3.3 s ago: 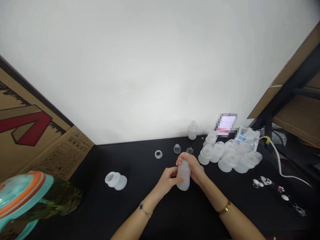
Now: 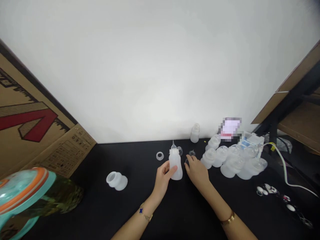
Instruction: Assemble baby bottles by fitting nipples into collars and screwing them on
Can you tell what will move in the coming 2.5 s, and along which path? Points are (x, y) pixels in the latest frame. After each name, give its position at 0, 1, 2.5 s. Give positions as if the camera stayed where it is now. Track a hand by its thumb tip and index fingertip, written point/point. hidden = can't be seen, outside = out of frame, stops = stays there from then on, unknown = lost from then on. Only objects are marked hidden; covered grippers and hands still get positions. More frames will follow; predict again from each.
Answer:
frosted baby bottle with collar and nipple: (175, 163) (169, 159) (172, 159)
clear plastic bottle cap: (188, 162) (184, 155) (182, 159)
left hand: (177, 166)/(178, 161) (170, 162)/(170, 156) (173, 162)/(173, 155)
right hand: (187, 163)/(187, 156) (185, 152)/(181, 154) (181, 157)/(181, 157)

